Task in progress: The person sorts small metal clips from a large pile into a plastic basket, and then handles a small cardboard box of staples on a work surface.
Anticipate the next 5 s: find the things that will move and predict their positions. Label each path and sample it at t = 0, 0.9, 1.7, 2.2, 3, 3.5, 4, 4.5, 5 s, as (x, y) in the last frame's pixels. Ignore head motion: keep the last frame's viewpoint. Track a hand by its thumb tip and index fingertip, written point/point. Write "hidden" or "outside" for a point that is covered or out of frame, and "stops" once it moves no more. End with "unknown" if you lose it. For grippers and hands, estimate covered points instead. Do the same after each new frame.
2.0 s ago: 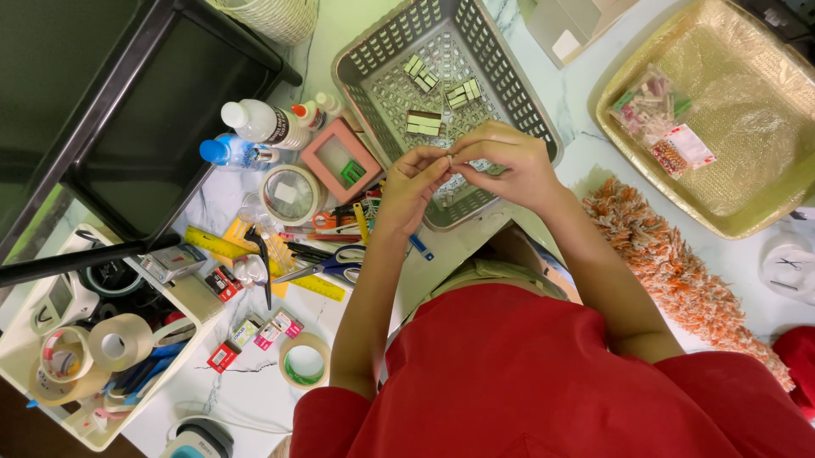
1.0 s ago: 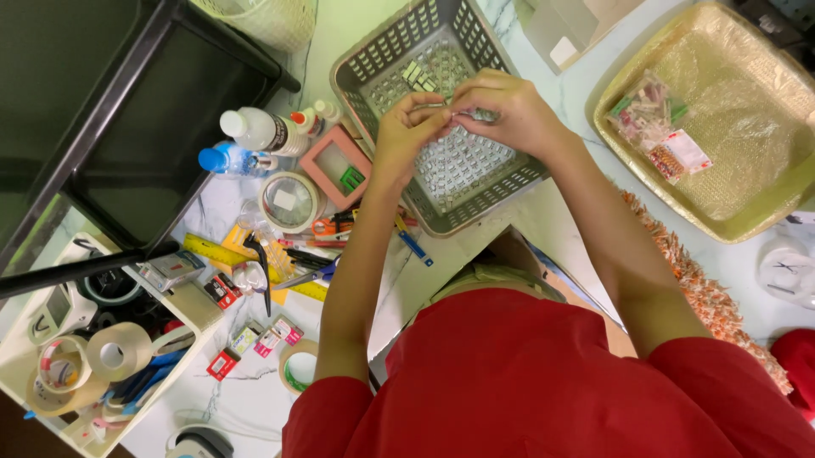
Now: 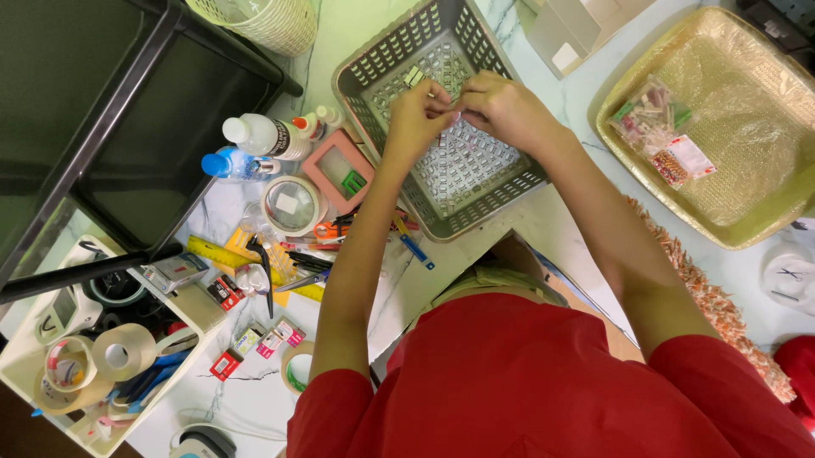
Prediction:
small strip of metal staples: hidden hidden hidden hidden hidden (469, 186) (486, 165) (485, 159) (472, 156)
left hand: (456, 117)/(445, 102) (455, 111)/(445, 99) (454, 119)/(448, 109) (455, 120)/(449, 107) (443, 196)/(446, 194) (451, 200)/(454, 204) (444, 213)/(461, 206) (461, 179)/(467, 165) (465, 159)/(459, 146)
right hand: (467, 122)/(462, 110) (467, 115)/(468, 109) (467, 115)/(468, 108) (465, 114)/(465, 107) (485, 190)/(478, 186) (482, 188)/(478, 182) (497, 173)/(485, 163) (490, 165)/(486, 151) (480, 167)/(476, 150)

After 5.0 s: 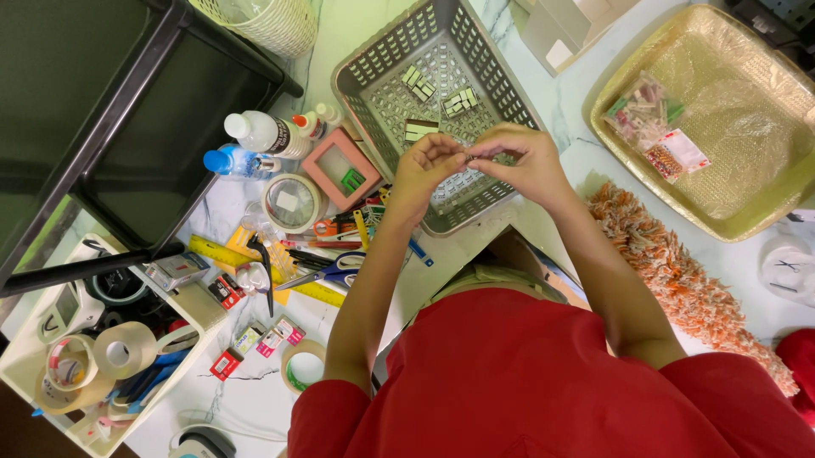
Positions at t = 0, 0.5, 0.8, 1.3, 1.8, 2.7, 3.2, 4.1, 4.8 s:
small strip of metal staples: (467, 155) (470, 154) (470, 159) (470, 163) (467, 157) (455, 135) (453, 114) (443, 111) (445, 111)
left hand: (460, 159)/(454, 146) (461, 157)/(465, 147) (462, 164)/(462, 147) (463, 165)/(466, 148) (456, 158)/(463, 145) (450, 138)/(445, 134) (450, 115)/(445, 114) (445, 116)/(438, 115) (444, 117)/(435, 114)
right hand: (474, 166)/(470, 149) (476, 160)/(471, 144) (476, 166)/(471, 149) (478, 172)/(470, 155) (473, 166)/(467, 147) (473, 151)/(472, 132) (466, 133)/(464, 115) (452, 118)/(450, 111) (454, 110)/(458, 105)

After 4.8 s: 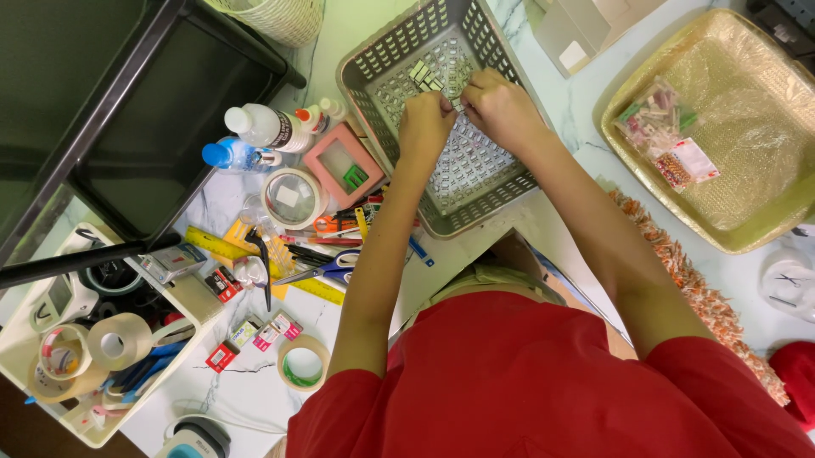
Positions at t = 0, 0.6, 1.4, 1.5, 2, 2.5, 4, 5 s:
left hand: (455, 112)/(446, 109) (458, 115)/(448, 100) (460, 113)/(456, 95) (460, 113)/(457, 94) (436, 178)/(440, 176) (431, 163)/(436, 162) (473, 159)/(474, 152) (469, 149)/(472, 142)
right hand: (467, 106)/(470, 102) (477, 114)/(477, 97) (481, 109)/(479, 101) (482, 110)/(478, 103) (477, 198)/(475, 194) (468, 200)/(466, 196) (495, 150)/(496, 140) (488, 150)/(484, 138)

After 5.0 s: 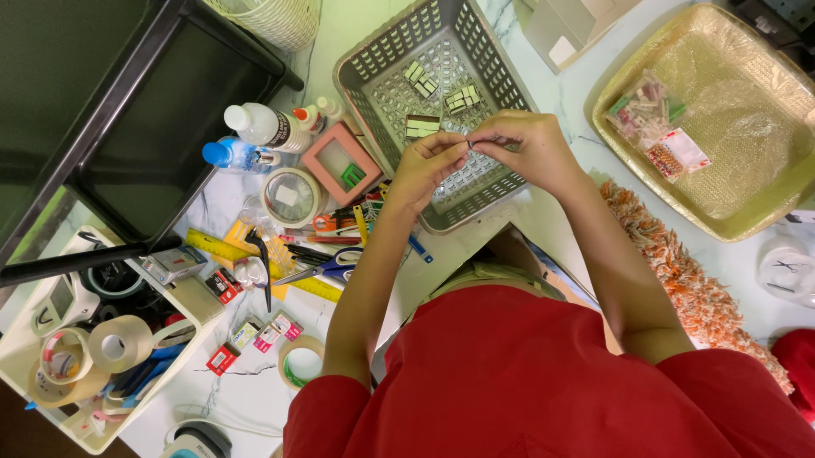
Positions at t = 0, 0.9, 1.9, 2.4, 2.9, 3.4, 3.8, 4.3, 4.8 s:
small strip of metal staples: (467, 141) (462, 149) (460, 154) (460, 152) (458, 145) (461, 109) stops
left hand: (459, 147)/(462, 140) (456, 154)/(449, 148) (450, 158)/(431, 161) (451, 158)/(440, 155) (456, 148)/(442, 148) (458, 111)/(447, 110) (459, 107)/(446, 106) (452, 110)/(442, 98) (460, 113)/(454, 79)
right hand: (477, 147)/(473, 135) (470, 158)/(463, 143) (468, 163)/(464, 148) (466, 161)/(462, 147) (463, 153)/(464, 143) (466, 122)/(469, 107) (468, 114)/(468, 101) (469, 110)/(472, 105) (470, 107)/(471, 103)

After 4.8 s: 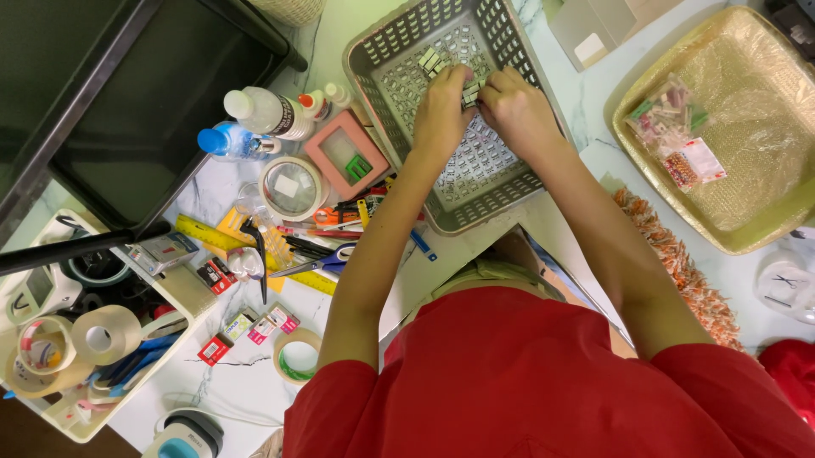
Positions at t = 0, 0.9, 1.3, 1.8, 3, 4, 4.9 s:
left hand: (473, 112)/(469, 76) (473, 109)/(468, 79) (456, 114)/(454, 88) (432, 114)/(429, 93) (472, 85)/(473, 85) (464, 93)/(460, 90) (469, 112)/(465, 86)
right hand: (484, 106)/(486, 102) (481, 108)/(485, 100) (471, 151)/(471, 145) (457, 182)/(451, 179) (477, 92)/(478, 79) (483, 102)/(486, 95) (481, 108)/(480, 99)

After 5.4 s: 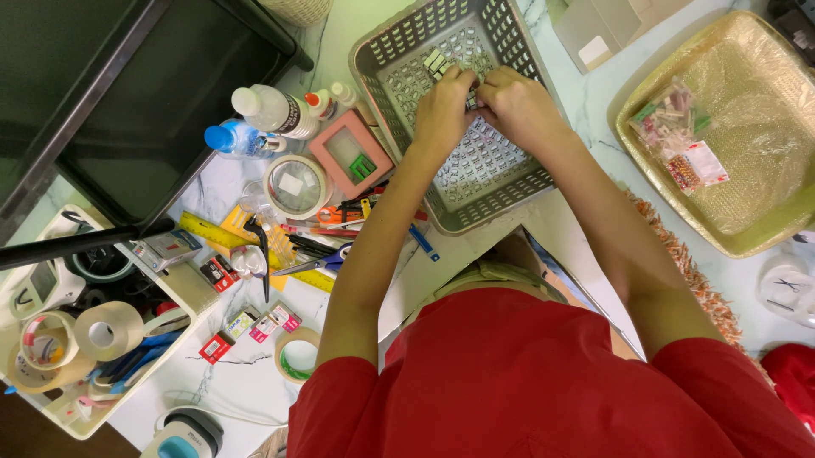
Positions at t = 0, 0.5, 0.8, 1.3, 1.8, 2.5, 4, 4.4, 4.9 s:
small strip of metal staples: hidden hidden hidden hidden hidden hidden (466, 128) (471, 114) (475, 105)
left hand: (475, 114)/(472, 85) (474, 113)/(474, 86) (474, 111)/(471, 87) (465, 108)/(463, 102) (477, 150)/(473, 126) (476, 151)/(477, 114) (464, 138)/(462, 130) (472, 125)/(470, 111) (474, 111)/(468, 108)
right hand: (484, 113)/(487, 103) (488, 108)/(491, 100) (491, 108)/(492, 100) (489, 120)/(492, 114) (489, 142)/(483, 117) (488, 145)/(480, 115) (481, 127)/(483, 128) (478, 117)/(482, 113) (482, 111)/(487, 101)

